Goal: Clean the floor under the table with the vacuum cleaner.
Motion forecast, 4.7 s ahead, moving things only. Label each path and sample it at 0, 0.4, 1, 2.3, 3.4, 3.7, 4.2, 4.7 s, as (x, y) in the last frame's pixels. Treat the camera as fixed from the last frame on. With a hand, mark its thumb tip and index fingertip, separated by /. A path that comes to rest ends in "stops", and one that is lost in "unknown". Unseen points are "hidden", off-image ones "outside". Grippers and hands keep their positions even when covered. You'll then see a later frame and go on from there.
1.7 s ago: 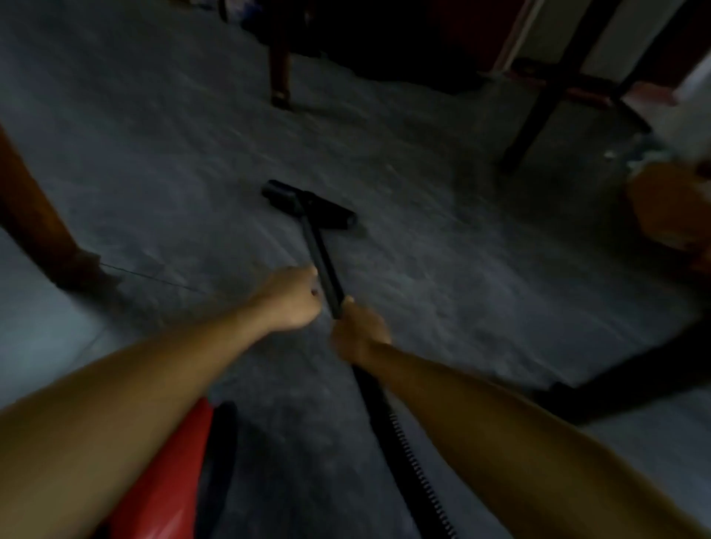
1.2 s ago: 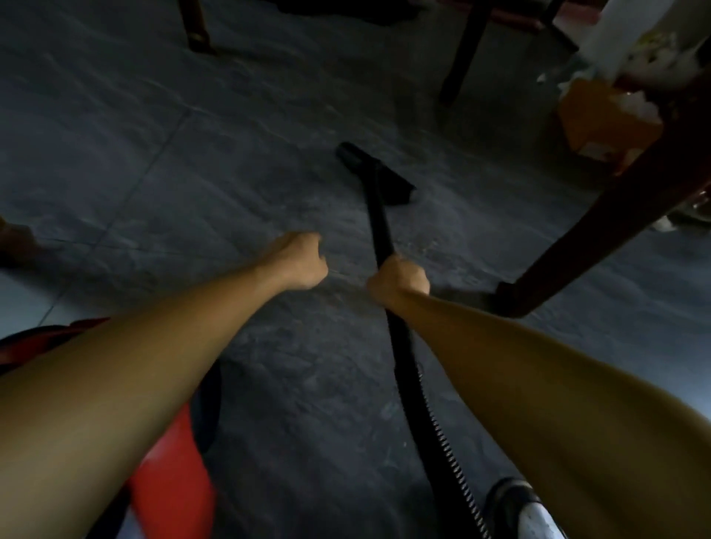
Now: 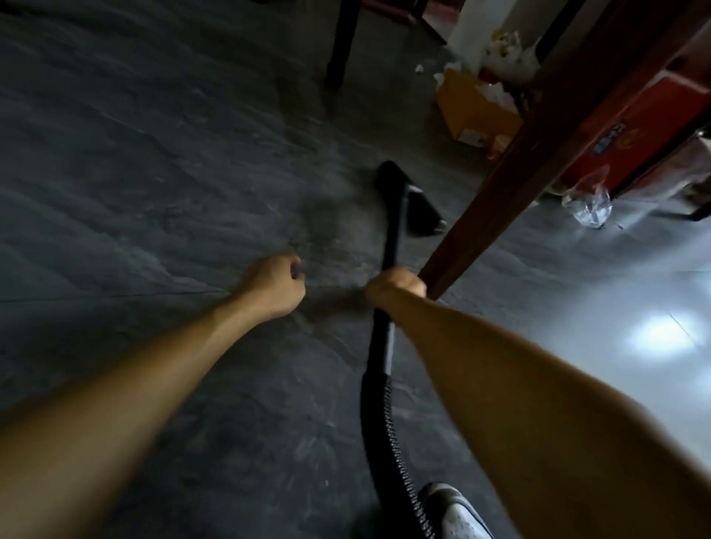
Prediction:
black vacuum wand with floor nozzle: (392, 256) (237, 261) (186, 218) (136, 195) (231, 126) (93, 144) (182, 148) (90, 188)
left hand: (302, 269)/(297, 255) (186, 230)/(185, 233) (8, 242)/(8, 255) (13, 209)/outside (157, 108)/(139, 110) (121, 129)/(108, 126) (38, 156)/(16, 164) outside
right hand: (376, 286)/(380, 289) (217, 299)/(248, 281) (144, 252)/(181, 235) (146, 220)/(162, 192) (222, 130)/(235, 135) (117, 162)/(131, 149) (162, 171)/(191, 155) (71, 220)/(98, 192)

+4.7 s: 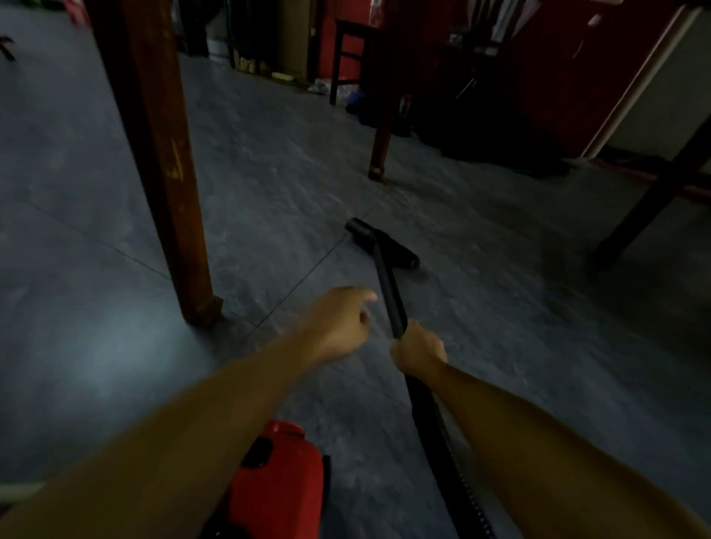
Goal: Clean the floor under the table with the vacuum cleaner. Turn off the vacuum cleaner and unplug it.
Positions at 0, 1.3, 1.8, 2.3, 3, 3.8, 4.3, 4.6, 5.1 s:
black vacuum wand with floor nozzle: (394, 309) (375, 465) (348, 428) (376, 480) stops
left hand: (366, 308)/(371, 288) (186, 443)/(197, 441) (249, 438)/(238, 444) outside outside outside outside unknown
right hand: (396, 340)/(411, 323) outside (305, 480)/(311, 440) outside outside/(0, 520) outside outside unknown

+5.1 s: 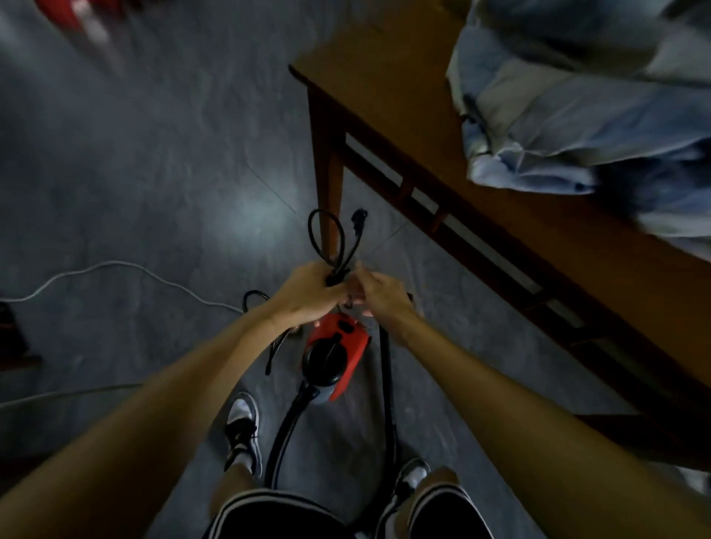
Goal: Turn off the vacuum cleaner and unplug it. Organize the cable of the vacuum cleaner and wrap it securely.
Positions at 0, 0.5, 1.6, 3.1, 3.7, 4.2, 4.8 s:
black power cord with plug: (338, 267) (353, 225) (459, 287) (473, 408) (486, 416) (459, 420) (419, 401)
left hand: (361, 279)/(340, 305) (375, 255)/(345, 275) (395, 303)/(387, 301) (405, 375)/(402, 380) (454, 406)/(420, 402) (390, 364)/(397, 366) (405, 375)/(405, 371)
right hand: (355, 263)/(345, 289) (395, 196)/(376, 210) (437, 292)/(440, 307) (460, 398)/(451, 403) (478, 405)/(468, 410) (440, 421)/(442, 414) (399, 396)/(396, 403)

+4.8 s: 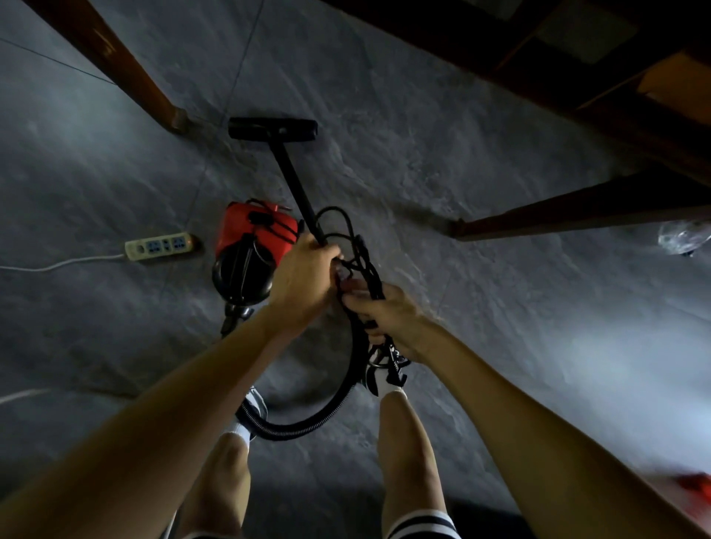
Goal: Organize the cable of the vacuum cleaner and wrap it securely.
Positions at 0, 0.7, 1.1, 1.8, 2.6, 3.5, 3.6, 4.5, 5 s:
black power cord with plug: (372, 287) (397, 336) (383, 341) (336, 341) (294, 315) (298, 252) (298, 244) (292, 115) (358, 237)
left hand: (339, 262)/(337, 254) (354, 271)/(335, 269) (385, 248)/(391, 278) (396, 301)/(337, 249) (307, 323)/(289, 317) (315, 260)/(291, 264) (318, 254)/(292, 259) (328, 87)/(314, 120) (326, 264)/(320, 221)
right hand: (342, 298)/(342, 304) (376, 368)/(376, 365) (350, 388)/(346, 389) (285, 381)/(291, 394) (318, 295)/(310, 287) (334, 275)/(355, 232) (339, 265)/(346, 227) (278, 219)/(283, 214) (336, 220)/(330, 236)

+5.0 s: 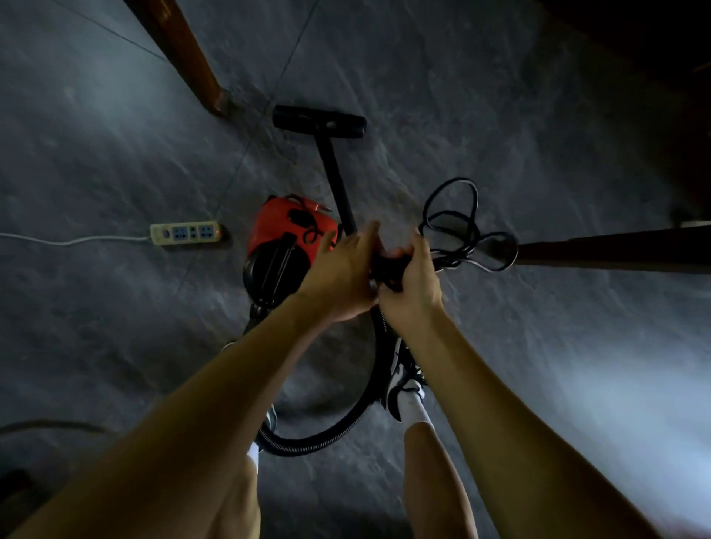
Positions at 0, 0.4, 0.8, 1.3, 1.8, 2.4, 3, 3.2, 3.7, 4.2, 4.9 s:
black power cord with plug: (428, 256) (406, 286) (376, 287) (361, 281) (359, 286) (345, 285) (332, 269) (316, 261) (296, 262) (290, 263) (271, 254)
left hand: (385, 282)/(382, 231) (355, 278)/(361, 277) (345, 280)/(351, 270) (300, 307)/(307, 269) (320, 308)/(312, 273) (316, 310)/(299, 274) (297, 300)/(299, 281) (253, 264)/(241, 242) (263, 270)/(270, 243) (263, 261)/(261, 250) (264, 272)/(259, 269)
right hand: (404, 233)/(399, 252) (393, 264)/(374, 295) (351, 310)/(346, 262) (347, 277)/(357, 271) (339, 284)/(354, 273) (316, 272)/(321, 279) (298, 265)/(313, 258) (280, 265)/(293, 241) (283, 274)/(284, 257) (284, 275)/(303, 251) (288, 265)/(293, 262)

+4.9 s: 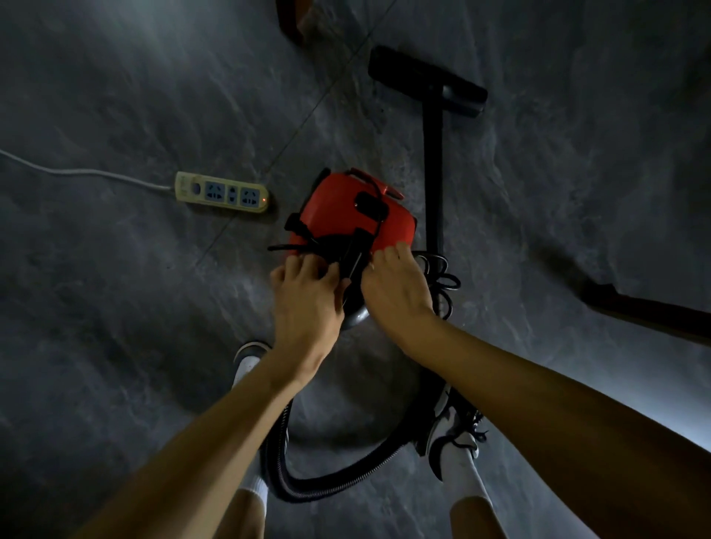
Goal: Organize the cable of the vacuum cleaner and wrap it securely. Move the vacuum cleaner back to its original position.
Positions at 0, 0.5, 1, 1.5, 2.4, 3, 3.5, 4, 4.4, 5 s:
red and black vacuum cleaner body: (349, 239) (349, 239) (349, 239) (347, 238) (348, 231) (340, 237) (176, 177) hidden hidden hidden
black vacuum wand with floor nozzle: (433, 187) (433, 187) (433, 187) (433, 187) (433, 189) (485, 138) (436, 121) hidden hidden hidden
black power cord with plug: (353, 258) (335, 254) (332, 253) (326, 249) (346, 240) (319, 205) hidden hidden hidden hidden
left hand: (343, 283)/(333, 275) (351, 296)/(325, 261) (351, 299)/(325, 284) (361, 275)/(338, 271) (364, 259)/(343, 253) (324, 217)/(304, 218) unknown
right hand: (374, 277)/(377, 272) (358, 267)/(378, 245) (376, 286)/(388, 263) (377, 253)/(374, 243) (414, 225)/(424, 223) (476, 210)/(501, 194) (444, 297)/(500, 241) unknown

